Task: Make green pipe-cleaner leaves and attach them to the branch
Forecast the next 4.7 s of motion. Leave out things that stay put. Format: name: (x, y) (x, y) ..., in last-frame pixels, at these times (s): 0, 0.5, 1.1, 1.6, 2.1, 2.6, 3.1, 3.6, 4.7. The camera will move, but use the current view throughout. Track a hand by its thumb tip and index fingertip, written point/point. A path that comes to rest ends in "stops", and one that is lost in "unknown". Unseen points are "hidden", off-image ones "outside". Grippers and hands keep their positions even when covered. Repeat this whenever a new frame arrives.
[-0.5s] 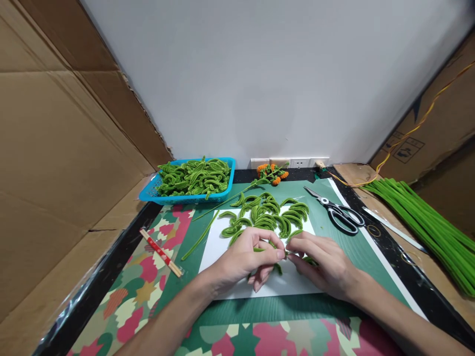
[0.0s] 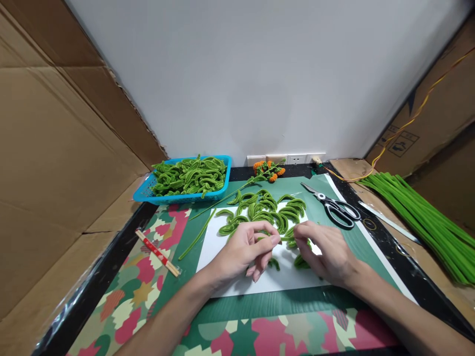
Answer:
green pipe-cleaner leaf: (281, 238) (284, 243) (287, 228) (285, 223) (287, 223) (285, 226) (288, 223) (283, 221) (280, 219)
left hand: (283, 235)/(278, 244) (283, 235)/(278, 251) (279, 227)/(275, 238) (281, 228)/(272, 245) (281, 230)/(276, 246) (282, 233)/(276, 248) (282, 230)/(277, 243) (272, 224)/(265, 237) (267, 218)/(267, 221)
right hand: (299, 239)/(294, 244) (300, 244)/(296, 249) (296, 221)/(303, 236) (298, 208)/(301, 220) (300, 203)/(303, 219) (292, 208)/(297, 223) (299, 204)/(301, 220) (299, 211)/(301, 226) (295, 216)/(298, 230)

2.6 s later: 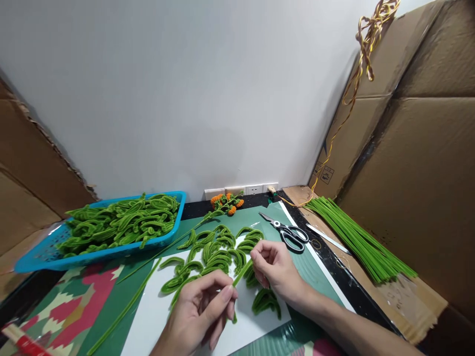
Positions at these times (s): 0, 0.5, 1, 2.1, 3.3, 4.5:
left hand: (237, 283)/(234, 302) (238, 278)/(236, 296) (229, 273)/(224, 290) (223, 267)/(225, 269) (234, 280)/(233, 291) (245, 292)/(241, 302)
right hand: (248, 251)/(256, 265) (254, 246)/(260, 260) (254, 254)/(259, 268) (252, 258)/(256, 274) (252, 267)/(255, 269) (251, 258)/(249, 263)

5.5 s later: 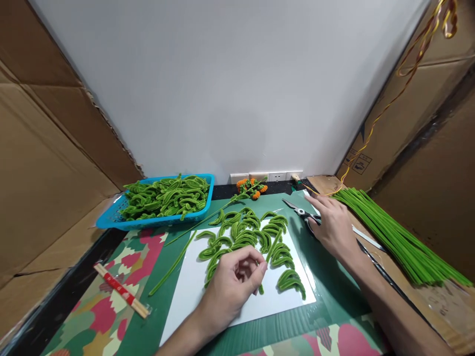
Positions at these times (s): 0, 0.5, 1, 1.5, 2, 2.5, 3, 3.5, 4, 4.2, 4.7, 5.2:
green pipe-cleaner leaf: (273, 245) (271, 241) (273, 247) (268, 260) (264, 261) (263, 259) (267, 258) (266, 259) (268, 264) (269, 263) (270, 260) (271, 264)
left hand: (269, 262)/(264, 273) (266, 254)/(263, 265) (275, 270)/(264, 250) (273, 275)/(272, 247) (275, 275)/(264, 260) (270, 261)/(264, 258) (268, 254)/(262, 263) (264, 255)/(257, 269) (266, 262)/(259, 270) (267, 263)/(260, 271) (268, 263)/(261, 270) (271, 266)/(262, 274)
right hand: (310, 214)/(307, 209) (283, 247)/(278, 247) (279, 250)/(270, 248) (273, 266)/(267, 268) (274, 269)/(267, 273) (277, 265)/(270, 266) (279, 264)/(271, 268) (279, 265)/(271, 269) (273, 269)/(271, 266) (275, 267)/(274, 267) (274, 265)/(275, 264) (278, 268)/(276, 268)

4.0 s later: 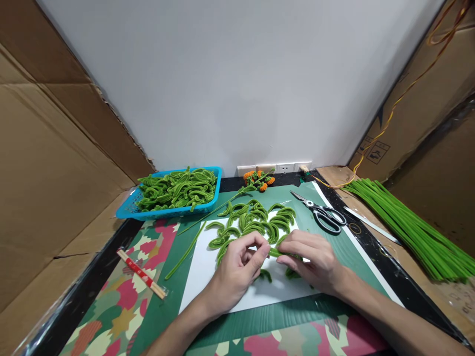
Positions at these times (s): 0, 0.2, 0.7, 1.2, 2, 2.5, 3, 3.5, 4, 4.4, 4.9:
green pipe-cleaner leaf: (275, 253) (275, 252) (276, 250) (277, 253) (278, 258) (275, 253) (274, 247) (276, 248) (271, 246) (279, 245) (278, 244)
left hand: (273, 251)/(265, 259) (274, 252)/(267, 260) (274, 253)/(268, 259) (278, 255)/(268, 263) (279, 258)/(269, 265) (279, 257)/(272, 254) (273, 242)/(267, 242) (272, 242)/(271, 245) (278, 249)/(275, 249) stops
right hand: (280, 259)/(278, 255) (281, 257)/(280, 256) (280, 255)/(281, 254) (285, 257)/(282, 257) (282, 263)/(281, 259) (279, 264)/(282, 261) (282, 254)/(281, 255) (282, 255)/(277, 256) (287, 248)/(276, 246) (287, 247)/(282, 246) (282, 246)/(282, 250)

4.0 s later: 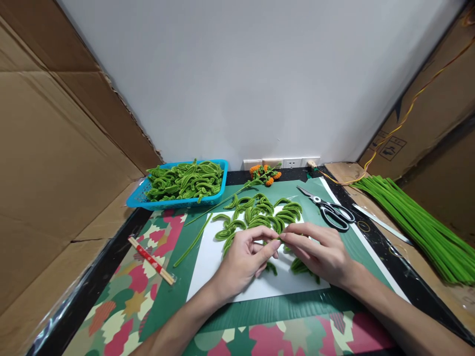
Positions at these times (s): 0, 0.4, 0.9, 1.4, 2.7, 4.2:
green pipe-cleaner leaf: (278, 238) (285, 238) (285, 237) (283, 242) (283, 244) (284, 255)
left hand: (284, 242)/(281, 242) (285, 243)/(281, 246) (281, 241)/(278, 243) (282, 240)/(282, 244) (282, 243)/(279, 249) (287, 256)/(278, 258)
right hand: (293, 242)/(283, 239) (294, 240)/(289, 239) (289, 239)/(289, 243) (287, 245)/(285, 250) (288, 240)/(284, 245) (289, 253)/(287, 257)

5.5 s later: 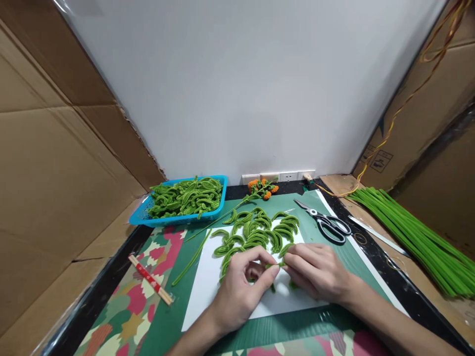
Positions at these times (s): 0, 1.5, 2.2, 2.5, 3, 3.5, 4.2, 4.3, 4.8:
green pipe-cleaner leaf: (281, 264) (286, 271) (276, 262) (282, 256) (281, 261) (280, 264) (279, 268) (279, 269) (288, 275)
left hand: (280, 266)/(276, 273) (285, 271)/(279, 277) (281, 264)/(279, 265) (280, 264)/(278, 276) (280, 267)/(279, 282) (277, 265)/(275, 281) (277, 266)/(276, 283) (277, 267)/(275, 282) (282, 279)/(290, 280)
right hand: (287, 267)/(283, 268) (291, 268)/(288, 278) (286, 263)/(285, 269) (289, 258)/(287, 265) (288, 257)/(287, 268) (287, 262)/(290, 277) (286, 267)/(292, 285) (285, 266)/(287, 279) (314, 234)/(313, 244)

